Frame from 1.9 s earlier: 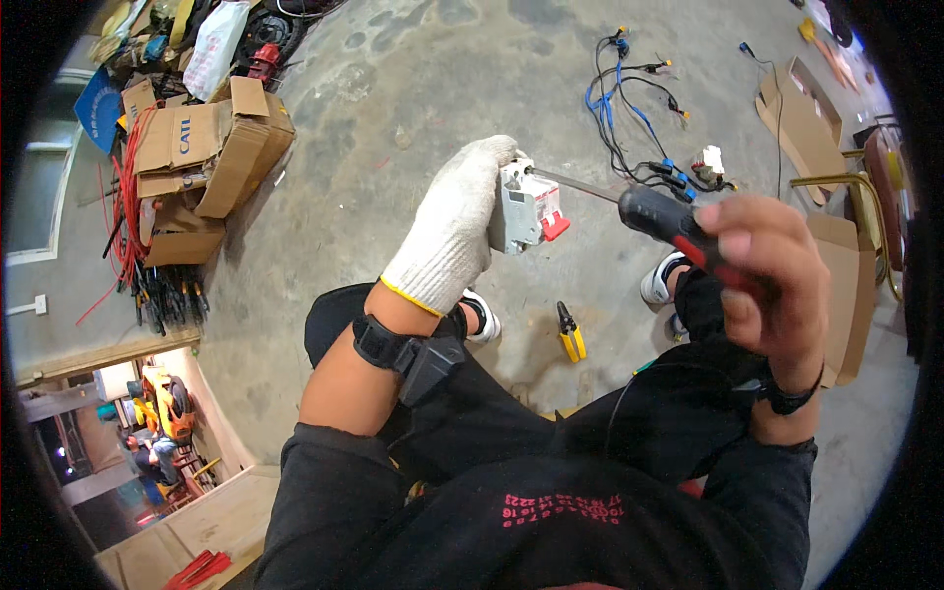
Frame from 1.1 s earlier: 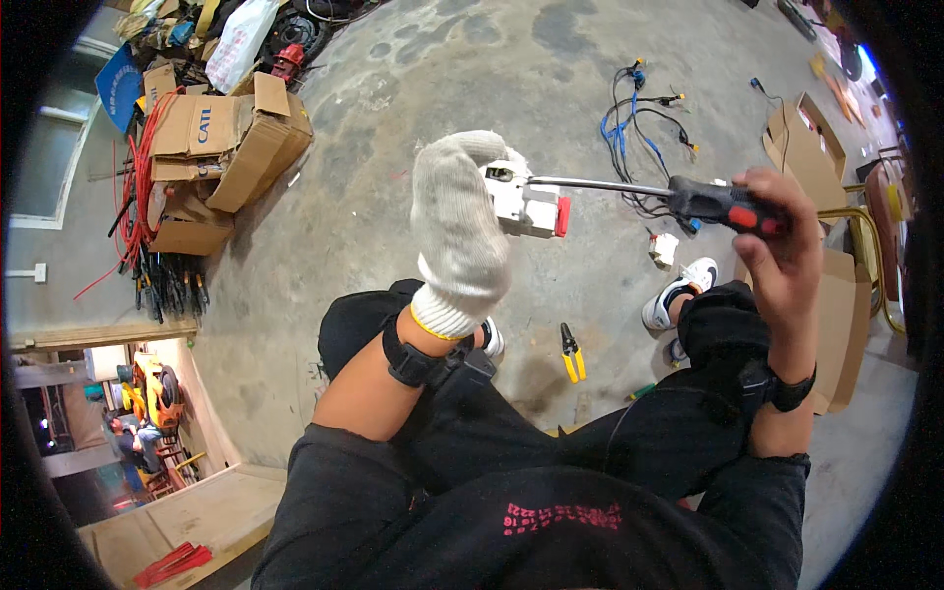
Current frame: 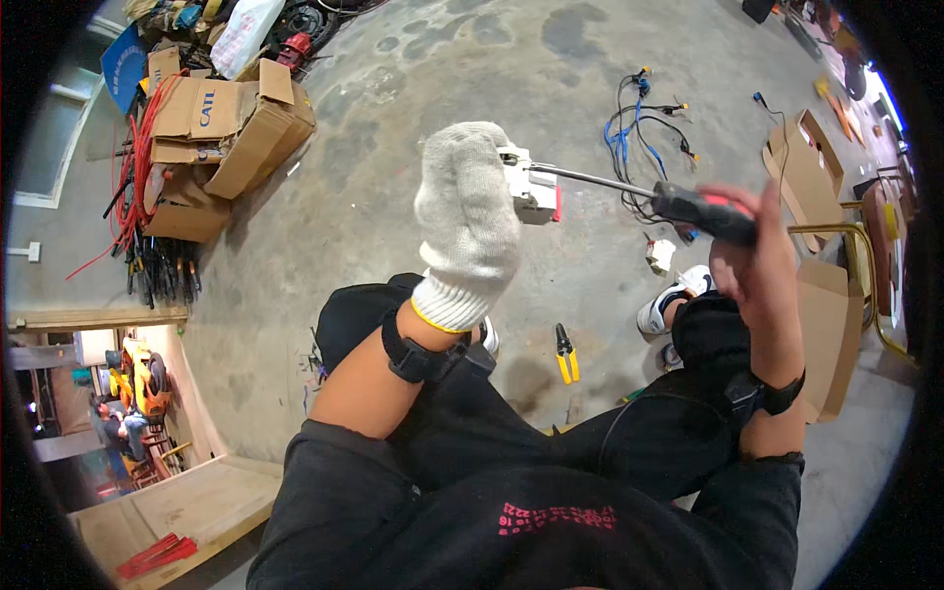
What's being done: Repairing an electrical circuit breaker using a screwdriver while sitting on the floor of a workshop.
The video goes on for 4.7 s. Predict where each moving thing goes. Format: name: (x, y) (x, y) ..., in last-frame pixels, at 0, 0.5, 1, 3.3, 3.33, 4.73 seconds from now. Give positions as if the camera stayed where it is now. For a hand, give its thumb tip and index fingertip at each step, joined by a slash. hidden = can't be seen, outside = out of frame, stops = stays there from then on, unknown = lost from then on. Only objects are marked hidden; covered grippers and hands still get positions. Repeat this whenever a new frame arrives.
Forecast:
white circuit breaker with red switch: (528, 190) (533, 205) (520, 190) (537, 227) (539, 226) (538, 197)
screwdriver with black and red handle: (665, 201) (673, 227) (646, 237) (659, 246) (658, 245) (646, 249)
left hand: (474, 143)/(497, 140) (488, 129)/(518, 146) (465, 156)/(489, 132) (518, 148)/(529, 187) (517, 148)/(529, 186) (487, 150)/(499, 134)
right hand: (778, 177)/(720, 174) (727, 282)/(747, 220) (696, 206)/(669, 269) (708, 252)/(709, 236) (707, 253)/(709, 237) (685, 219)/(659, 276)

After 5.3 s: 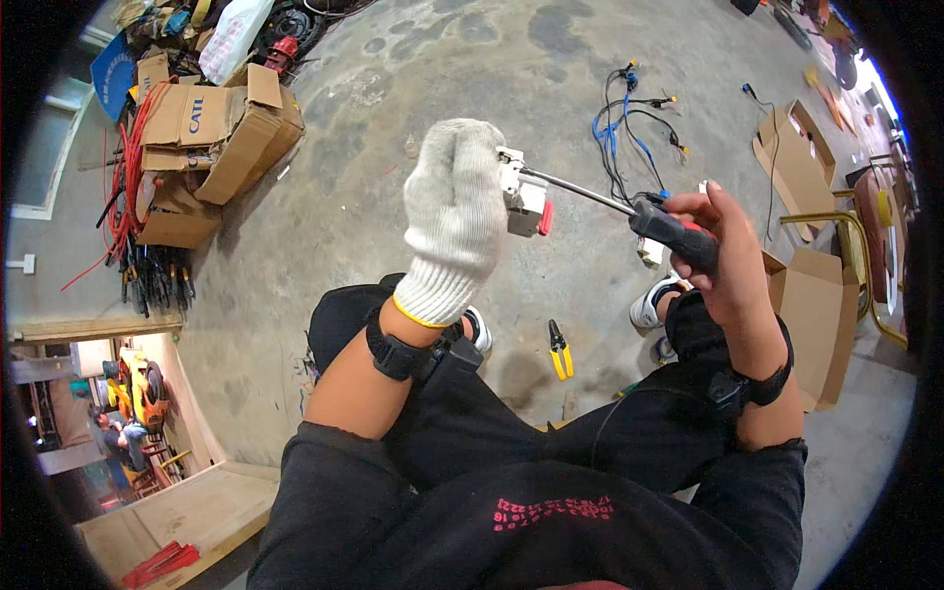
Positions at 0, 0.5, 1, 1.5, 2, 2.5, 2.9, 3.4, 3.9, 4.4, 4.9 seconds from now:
white circuit breaker with red switch: (522, 198) (508, 202) (512, 192) (513, 196) (497, 203) (499, 209) (498, 209) (526, 180) (560, 197) (571, 206) (567, 207)
screwdriver with black and red handle: (643, 218) (644, 231) (639, 223) (640, 234) (633, 228) (679, 191) (661, 189) (724, 171) (729, 212) (725, 233) (717, 240)
left hand: (483, 143)/(501, 149) (469, 140)/(488, 143) (453, 127)/(486, 137) (457, 126)/(491, 138) (470, 115)/(511, 147) (491, 122)/(539, 157) (494, 125)/(540, 161) (483, 116)/(533, 139) (539, 152)/(572, 177) (555, 158)/(588, 185) (554, 162)/(583, 180)
right hand: (711, 186)/(676, 209) (697, 214)/(672, 246) (715, 187)/(664, 215) (677, 236)/(674, 271) (682, 232)/(669, 236) (738, 209)/(697, 205) (709, 227)/(696, 198) (794, 206)/(790, 166) (828, 202)/(806, 173) (832, 240)/(825, 203) (820, 255)/(821, 211)

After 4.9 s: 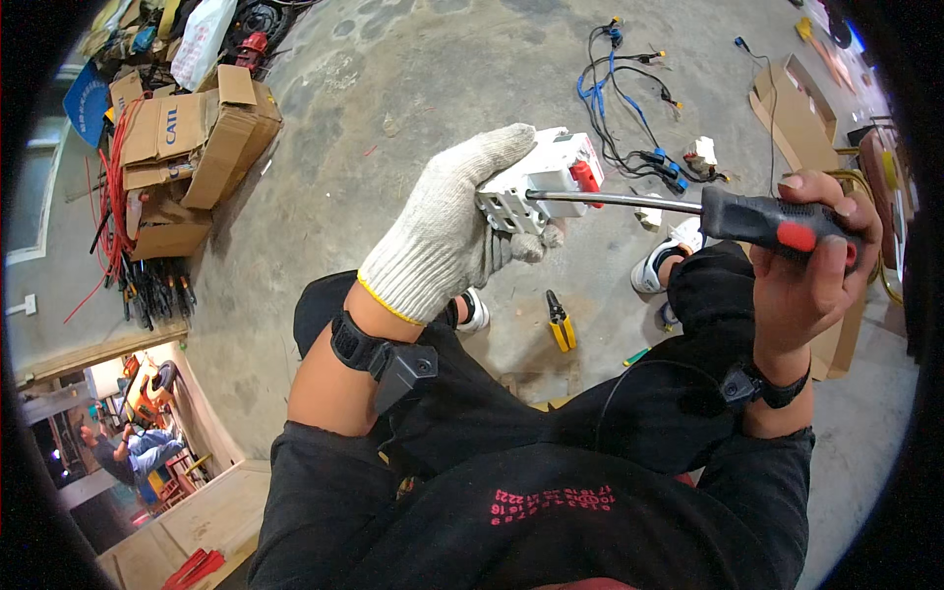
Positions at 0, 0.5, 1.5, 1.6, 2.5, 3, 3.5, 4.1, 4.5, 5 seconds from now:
white circuit breaker with red switch: (538, 180) (509, 161) (514, 174) (514, 173) (520, 178) (519, 176) (513, 175) (503, 143) (475, 117) (455, 122)
screwdriver with black and red handle: (715, 211) (669, 165) (673, 179) (673, 184) (678, 183) (673, 181) (672, 191) (668, 168) (638, 153) (624, 170)
left hand: (516, 131)/(556, 146) (481, 121)/(506, 137) (492, 127)/(521, 148) (491, 127)/(519, 147) (502, 133)/(527, 155) (499, 129)/(522, 150) (492, 126)/(520, 144) (479, 103)/(502, 109) (457, 93)/(430, 64) (421, 93)/(423, 75)
right hand: (839, 235)/(839, 179) (767, 164)/(748, 127) (793, 201)/(784, 98) (788, 192)/(776, 105) (780, 201)/(798, 106) (787, 216)/(783, 126) (785, 240)/(791, 126) (778, 177)/(774, 102) (726, 145)/(701, 118) (727, 152)/(709, 114)

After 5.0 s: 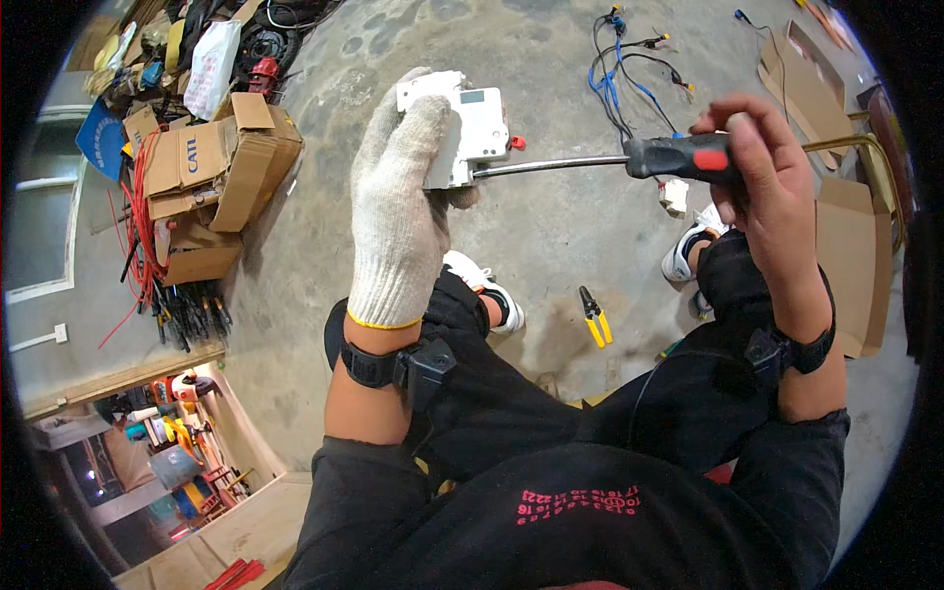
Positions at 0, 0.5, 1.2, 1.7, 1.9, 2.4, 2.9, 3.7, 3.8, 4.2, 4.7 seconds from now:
white circuit breaker with red switch: (465, 128) (473, 128) (460, 122) (475, 128) (485, 136) (492, 148) (503, 146) (497, 147) (492, 151) (495, 152) (502, 147)
screwdriver with black and red handle: (636, 158) (639, 154) (631, 149) (641, 143) (649, 143) (647, 143) (659, 135) (647, 140) (640, 144) (645, 152) (656, 144)
left hand: (427, 104)/(429, 86) (443, 102)/(419, 63) (419, 100)/(419, 77) (438, 103)/(465, 95) (455, 109)/(483, 108) (468, 114)/(495, 120) (479, 117)/(502, 121) (470, 115)/(493, 116) (471, 117)/(491, 118) (475, 116)/(492, 118) (480, 115)/(496, 116)
right hand: (733, 128)/(712, 91) (729, 119)/(699, 101) (715, 135)/(690, 102) (728, 119)/(706, 83) (741, 109)/(715, 78) (730, 111)/(708, 86) (760, 131)/(746, 56) (733, 137)/(721, 80) (726, 129)/(711, 93) (726, 133)/(711, 89) (745, 130)/(731, 69)

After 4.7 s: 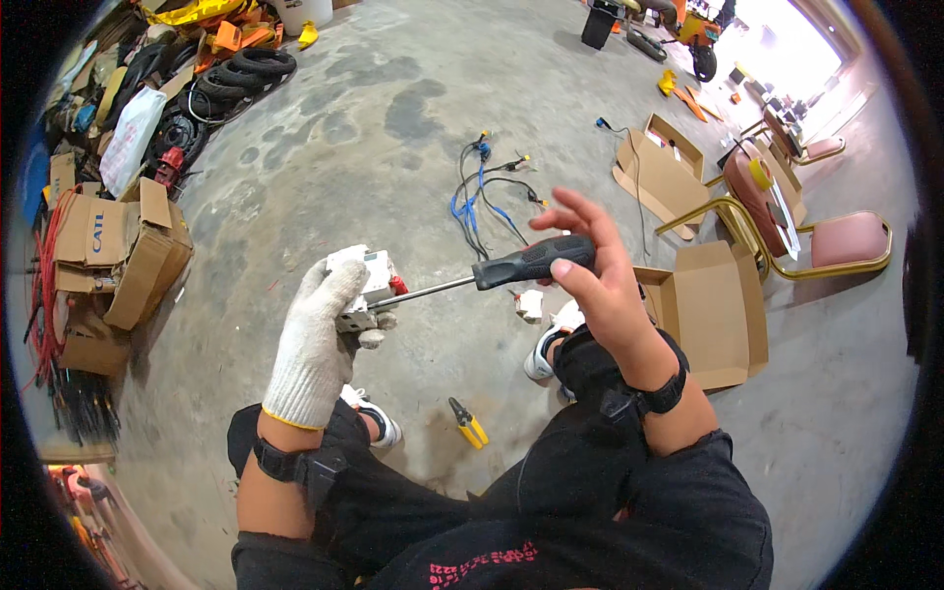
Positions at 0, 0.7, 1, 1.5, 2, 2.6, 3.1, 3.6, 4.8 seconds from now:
screwdriver with black and red handle: (485, 274) (489, 276) (494, 279) (505, 267) (499, 278) stops
right hand: (556, 250)/(552, 200) (558, 263)/(560, 199) (548, 263)/(546, 211) (568, 245)/(564, 202) (579, 267)/(579, 191) (566, 245)/(548, 223) (562, 238)/(542, 220) (566, 247)/(555, 207) (566, 244)/(561, 198)

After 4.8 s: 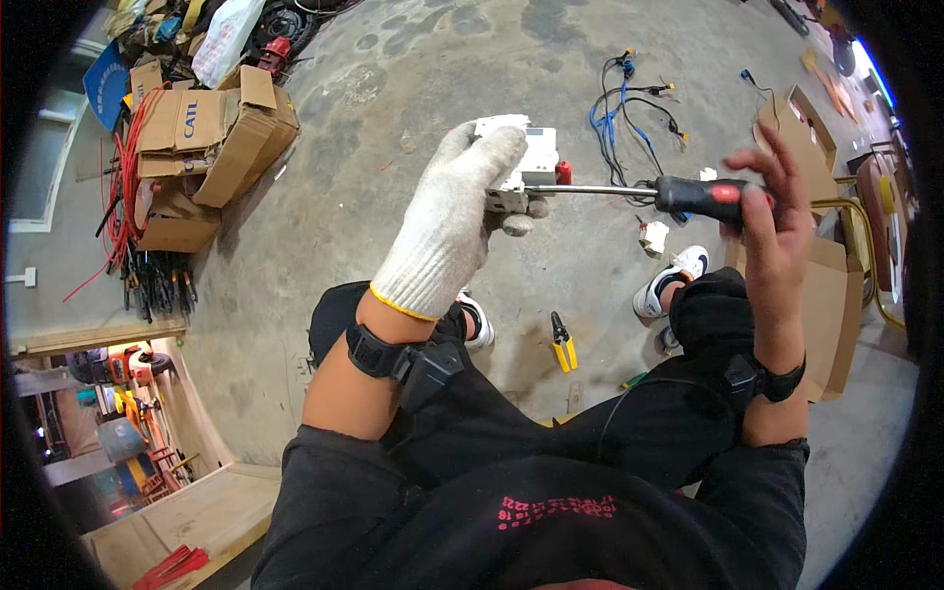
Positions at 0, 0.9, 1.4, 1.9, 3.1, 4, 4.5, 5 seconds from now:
right hand: (751, 181)/(745, 131) (745, 183)/(741, 138) (753, 185)/(744, 135) (749, 204)/(764, 132) (734, 179)/(714, 155) (732, 179)/(714, 153) (737, 188)/(740, 141) (754, 197)/(760, 135)

